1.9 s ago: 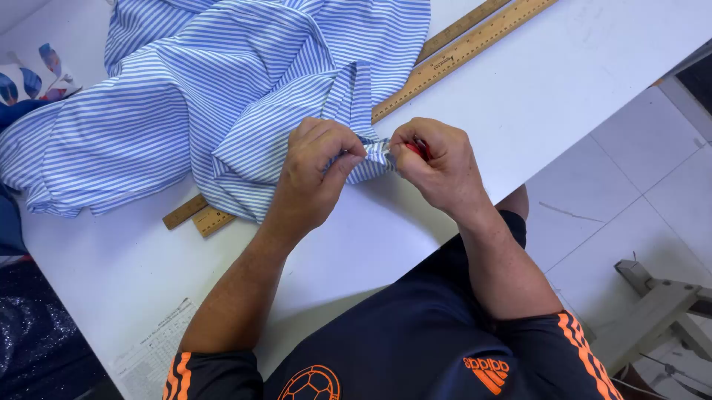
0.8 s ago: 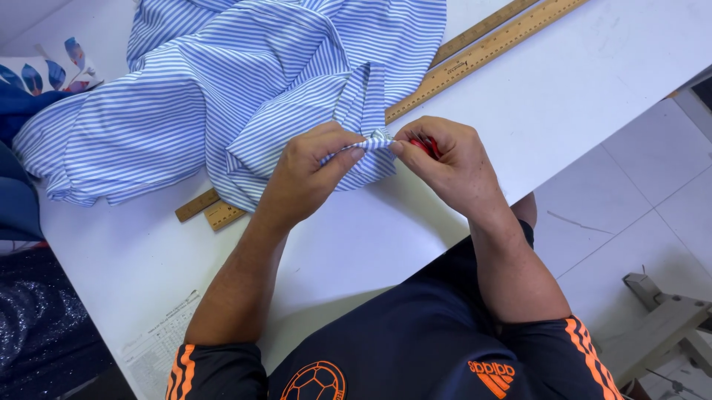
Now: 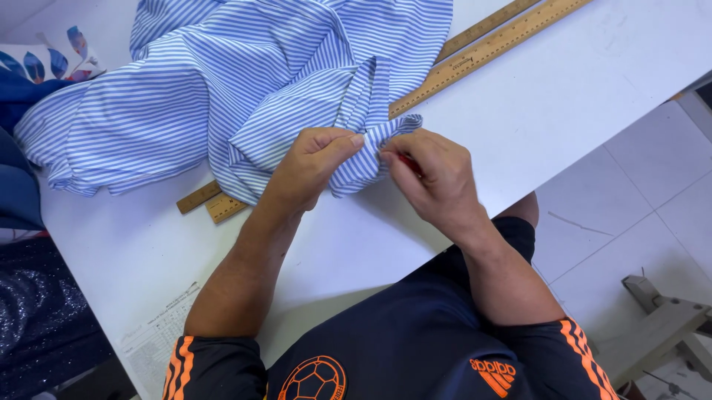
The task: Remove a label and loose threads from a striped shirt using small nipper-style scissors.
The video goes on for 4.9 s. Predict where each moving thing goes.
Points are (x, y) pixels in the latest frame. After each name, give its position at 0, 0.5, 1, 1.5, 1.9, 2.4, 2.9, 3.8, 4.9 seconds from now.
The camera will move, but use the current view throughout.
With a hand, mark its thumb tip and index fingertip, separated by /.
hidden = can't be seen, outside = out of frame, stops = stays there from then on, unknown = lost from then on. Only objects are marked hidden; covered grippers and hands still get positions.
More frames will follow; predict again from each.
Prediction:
small red scissors: (409, 163) (419, 126) (428, 92) (440, 129) (449, 139) (406, 176) (400, 177) (400, 177) (404, 184)
left hand: (364, 136)/(369, 163) (346, 138)/(350, 147) (336, 132)/(347, 132) (340, 140)/(345, 144) (365, 157)/(376, 167) (364, 150)/(379, 156) (368, 151)/(383, 160) (370, 152)/(386, 161) (378, 160)/(393, 166)
right hand: (385, 150)/(383, 151) outside (398, 104)/(389, 77) (406, 146)/(396, 114) (415, 148)/(411, 113) (386, 183)/(390, 167) (381, 186)/(392, 167) (382, 186)/(394, 162) (405, 170)/(397, 154)

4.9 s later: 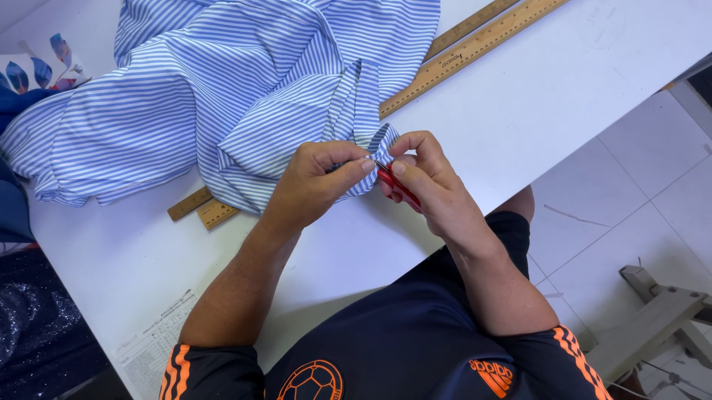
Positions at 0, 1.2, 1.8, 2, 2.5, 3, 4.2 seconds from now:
small red scissors: (397, 184) (407, 182) (407, 181) (420, 178) (413, 174) (501, 33) (392, 126)
left hand: (370, 161)/(385, 167) (362, 159)/(378, 166) (364, 160)/(381, 168) (366, 160)/(381, 166) (365, 159)/(380, 167) (360, 150)/(353, 166) (337, 153)/(359, 149)
right hand: (398, 170)/(390, 155) (390, 182)/(388, 171) (388, 182)/(388, 169) (399, 176)/(403, 165) (392, 163)/(385, 168) (480, 30)/(476, 45) (369, 147)/(352, 123)

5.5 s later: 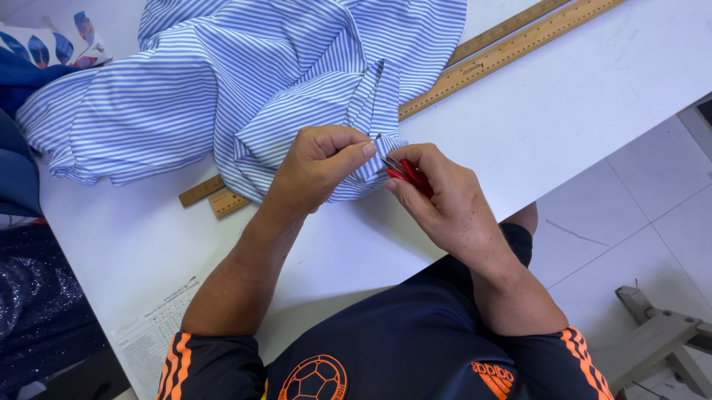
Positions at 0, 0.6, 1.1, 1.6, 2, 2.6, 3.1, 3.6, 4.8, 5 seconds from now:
small red scissors: (405, 172) (407, 174) (404, 173) (406, 172) (428, 161) (414, 175) (413, 173) (411, 172) (421, 171) (418, 175)
left hand: (369, 147)/(382, 158) (371, 147)/(385, 158) (374, 148)/(390, 157) (380, 150)/(392, 160) (382, 154)/(391, 161) (377, 148)/(393, 153) (381, 152)/(393, 157) (382, 150)/(395, 161) (379, 147)/(393, 154) (378, 147)/(393, 155)
right hand: (392, 183)/(396, 158) (393, 182)/(396, 157) (386, 181)/(395, 147) (392, 177)/(400, 139) (413, 163)/(421, 132) (398, 182)/(401, 155) (397, 178)/(402, 152) (397, 177)/(406, 138) (406, 176)/(408, 159) (404, 178)/(404, 159)

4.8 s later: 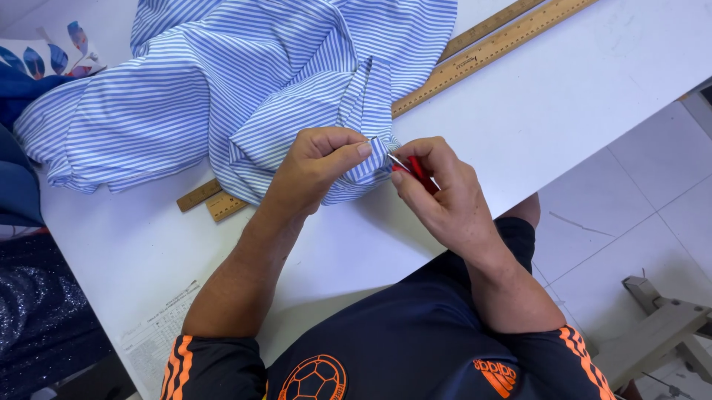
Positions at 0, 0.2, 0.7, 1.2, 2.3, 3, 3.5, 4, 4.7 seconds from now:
small red scissors: (412, 169) (409, 172) (408, 172) (404, 170) (437, 154) (422, 142) (418, 168) (405, 175) (405, 175)
left hand: (369, 146)/(383, 153) (368, 146)/(384, 153) (368, 150)/(384, 157) (380, 152)/(393, 158) (378, 159)/(387, 166) (367, 160)/(378, 161) (367, 155)/(372, 165) (366, 155)/(377, 167) (370, 157)/(379, 169)
right hand: (397, 174)/(398, 157) (395, 176)/(394, 157) (393, 177)/(394, 160) (388, 174)/(391, 150) (419, 155)/(426, 107) (400, 149)/(401, 99) (406, 172)/(409, 141) (394, 181)/(391, 144) (394, 182)/(392, 143)

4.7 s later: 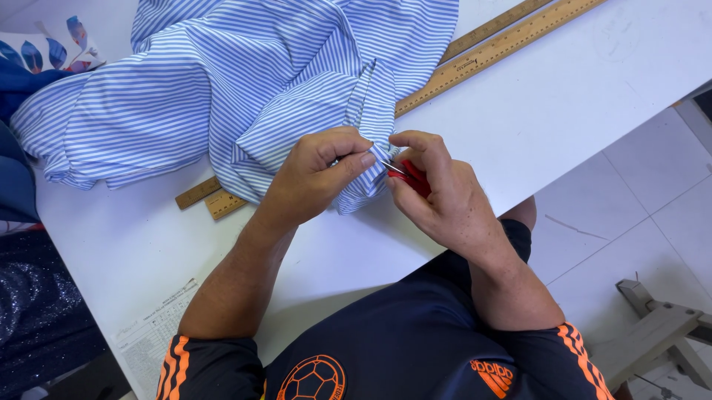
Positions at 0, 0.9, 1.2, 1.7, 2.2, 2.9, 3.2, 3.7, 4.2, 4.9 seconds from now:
small red scissors: (407, 174) (421, 172) (417, 152) (412, 167) (411, 168) (407, 168) (407, 170) (398, 172) (431, 175) (424, 181)
left hand: (372, 156)/(381, 167) (373, 151)/(382, 163) (373, 150)/(384, 158) (363, 145)/(384, 146) (362, 148)/(389, 144) (367, 158)/(384, 159) (369, 161)/(387, 164) (371, 162)/(386, 170) (372, 158)/(382, 164) (372, 144)/(380, 157)
right hand: (396, 181)/(394, 142) (408, 175)/(417, 122) (392, 162)/(403, 109) (399, 171)/(400, 129) (397, 171)/(398, 130) (390, 175)/(401, 123) (393, 175)/(401, 119) (393, 174)/(396, 118) (408, 169)/(415, 146) (394, 168)/(394, 176)

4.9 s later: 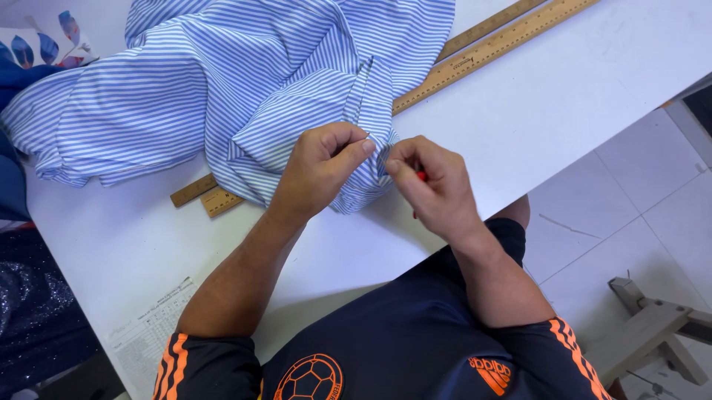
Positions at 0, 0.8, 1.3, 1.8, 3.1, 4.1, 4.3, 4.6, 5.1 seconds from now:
blue and white striped shirt: (265, 84) (273, 72) (261, 74) (255, 75) (258, 79) (255, 73) stops
small red scissors: (421, 178) (408, 132) (401, 103) (441, 119) (406, 176) (388, 164) stops
left hand: (368, 140)/(376, 153) (344, 126)/(357, 128) (347, 141)/(365, 138) (343, 135)/(360, 143) (356, 142)/(367, 149) (357, 140)/(364, 155) (357, 139)/(365, 153) stops

